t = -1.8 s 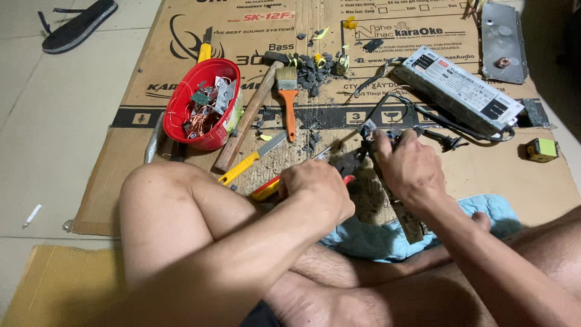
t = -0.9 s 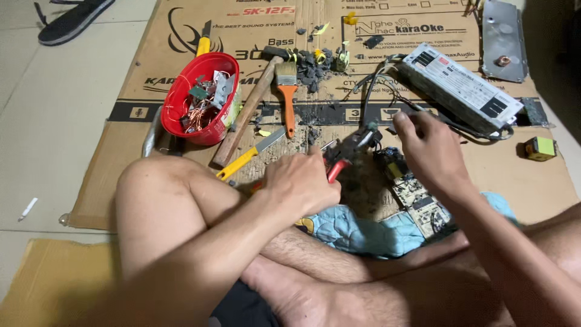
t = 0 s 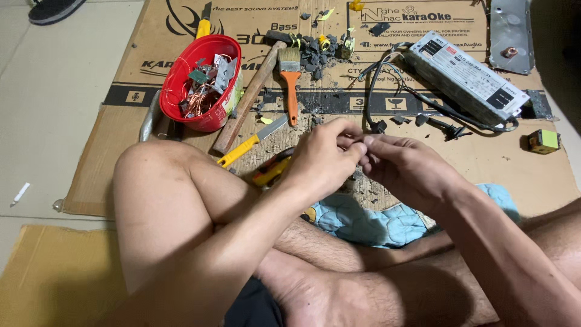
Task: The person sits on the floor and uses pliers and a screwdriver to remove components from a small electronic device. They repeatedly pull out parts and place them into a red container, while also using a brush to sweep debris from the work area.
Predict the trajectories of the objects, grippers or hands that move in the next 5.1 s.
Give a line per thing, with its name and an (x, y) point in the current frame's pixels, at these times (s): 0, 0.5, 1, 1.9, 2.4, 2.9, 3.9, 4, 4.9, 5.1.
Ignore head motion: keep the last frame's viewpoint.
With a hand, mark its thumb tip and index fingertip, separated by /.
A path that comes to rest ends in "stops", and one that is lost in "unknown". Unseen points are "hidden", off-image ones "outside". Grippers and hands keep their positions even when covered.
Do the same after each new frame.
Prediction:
red and black pliers: (280, 161) (280, 161) (280, 161) (280, 161) (280, 161) (298, 139) (279, 117) stops
long circuit board with black cable: (410, 174) (410, 174) (410, 174) (410, 174) (407, 178) (398, 184) (411, 145) (408, 144) (379, 135) (382, 139)
screwdriver with amber handle: hidden hidden hidden (294, 166) (294, 166) (294, 166) (310, 153) (305, 158) hidden hidden
left hand: (366, 148)/(364, 133) (351, 156)/(351, 151) (342, 141)/(349, 139) (257, 91)/(263, 90) (311, 186)/(286, 142) (284, 146)/(269, 144) (293, 181)/(291, 162) (303, 179)/(293, 171) (358, 176)/(367, 183) (357, 184)/(362, 188)
right hand: (363, 137)/(347, 140) (360, 153)/(352, 157) (367, 137)/(360, 148) (346, 167)/(346, 176) (387, 169)/(417, 160) (390, 168)/(398, 163) (388, 164)/(410, 149) (384, 167)/(406, 148) (391, 174)/(385, 153) (373, 168)/(382, 147)

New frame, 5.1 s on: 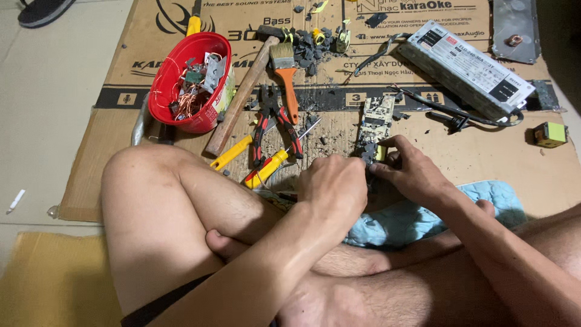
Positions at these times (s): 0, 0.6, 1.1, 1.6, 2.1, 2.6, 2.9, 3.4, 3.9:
long circuit board with black cable: (374, 138) (372, 139) (374, 139) (377, 137) (375, 137) (386, 139) (394, 149) (389, 150) (403, 151)
left hand: (349, 187)/(355, 190) (346, 193)/(355, 171) (360, 193)/(359, 172) (364, 182)/(371, 182) (353, 172)/(363, 172) (360, 166)/(362, 171) (360, 164)/(363, 167) (357, 177)/(362, 183) (368, 153)/(362, 159)
right hand: (369, 167)/(378, 145) (368, 166)/(379, 145) (370, 167)/(380, 145) (372, 168)/(379, 145) (367, 165)/(380, 148) (370, 173)/(387, 160) (378, 177)/(389, 172) (377, 181)/(390, 171) (377, 175)/(392, 164)

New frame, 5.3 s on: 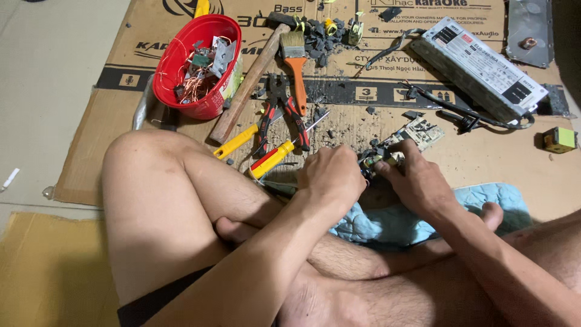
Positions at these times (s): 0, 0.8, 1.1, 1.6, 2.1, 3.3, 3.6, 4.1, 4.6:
screwdriver with amber handle: hidden (353, 162) (352, 162) (344, 169) hidden hidden hidden hidden hidden
left hand: (351, 173)/(351, 172) (350, 171)/(355, 171) (349, 168)/(354, 169) (336, 173)/(344, 182) (367, 178)/(361, 185) (339, 195)/(343, 185) (344, 190)/(353, 190) (348, 177)/(358, 187) (342, 196)/(342, 193)
right hand: (377, 164)/(392, 152) (377, 162)/(396, 159) stops

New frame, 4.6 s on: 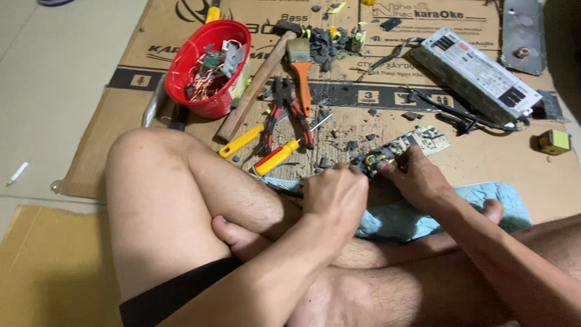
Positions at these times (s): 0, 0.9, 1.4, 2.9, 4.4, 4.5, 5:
left hand: (346, 191)/(346, 189) (370, 179)/(376, 165) (344, 156)/(349, 169) (363, 171)/(366, 178) (351, 189)/(356, 180) (350, 187)/(351, 178) (350, 184)/(348, 173)
right hand: (379, 163)/(400, 162) (379, 161)/(398, 160) (379, 163)/(400, 162) (381, 163)/(399, 162) (361, 162)/(371, 144) (357, 162)/(368, 147) (360, 161)/(367, 151)

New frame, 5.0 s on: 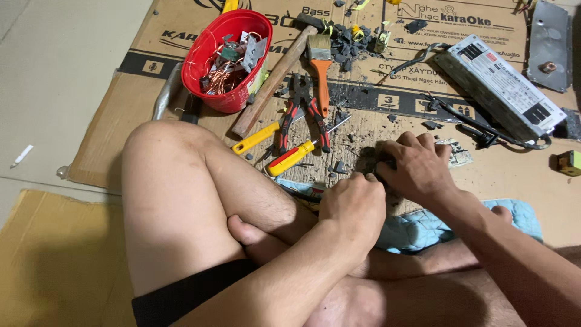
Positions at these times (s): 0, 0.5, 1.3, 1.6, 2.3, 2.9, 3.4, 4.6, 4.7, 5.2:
long circuit board with black cable: (422, 158) (424, 165) (427, 165) (435, 166) (429, 167) (429, 168) (433, 166) (430, 169) stops
left hand: (369, 193)/(366, 180) (372, 196)/(367, 180) (388, 184)/(392, 190) (384, 163)/(398, 176) (373, 183)/(366, 181) (369, 168)/(359, 173) (385, 159)/(379, 165) (367, 170)/(366, 173) (366, 169)/(369, 174) (376, 158)/(378, 172)
right hand: (378, 168)/(385, 158) (381, 166)/(388, 161) (402, 174)/(407, 156) (402, 178)/(411, 161) stops

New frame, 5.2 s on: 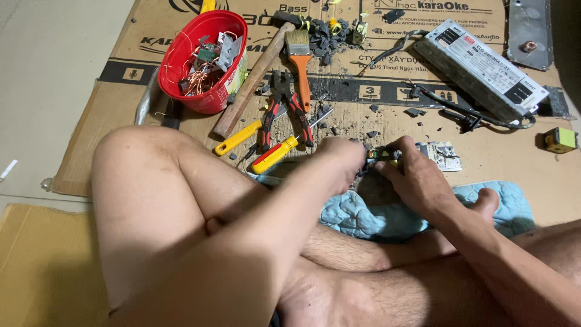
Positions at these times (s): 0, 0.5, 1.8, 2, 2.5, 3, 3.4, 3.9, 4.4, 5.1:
red and black pliers: (284, 104) (284, 104) (284, 104) (284, 104) (284, 104) (284, 104) (284, 104) (284, 104) (288, 105) (307, 121)
long circuit board with black cable: (409, 157) (412, 156) (400, 158) (407, 156) (408, 155) (411, 152) (395, 162) (405, 154) (401, 150) (412, 146)
left hand: (355, 148)/(358, 162) (354, 150)/(361, 156) (298, 163)/(294, 146) (295, 167)/(297, 153) (300, 168)/(297, 155) (357, 169)/(351, 162) (373, 195)/(362, 190) (306, 170)/(306, 157) (312, 130)/(282, 117) (300, 153)/(288, 107)
right hand: (380, 166)/(390, 150) (380, 163)/(390, 147) (367, 133)/(379, 125) (364, 167)/(366, 153) (358, 147)/(362, 144) (367, 152)/(371, 151) (380, 135)/(388, 120) (379, 156)/(415, 163) (369, 163)/(401, 159) (394, 167)/(417, 166)

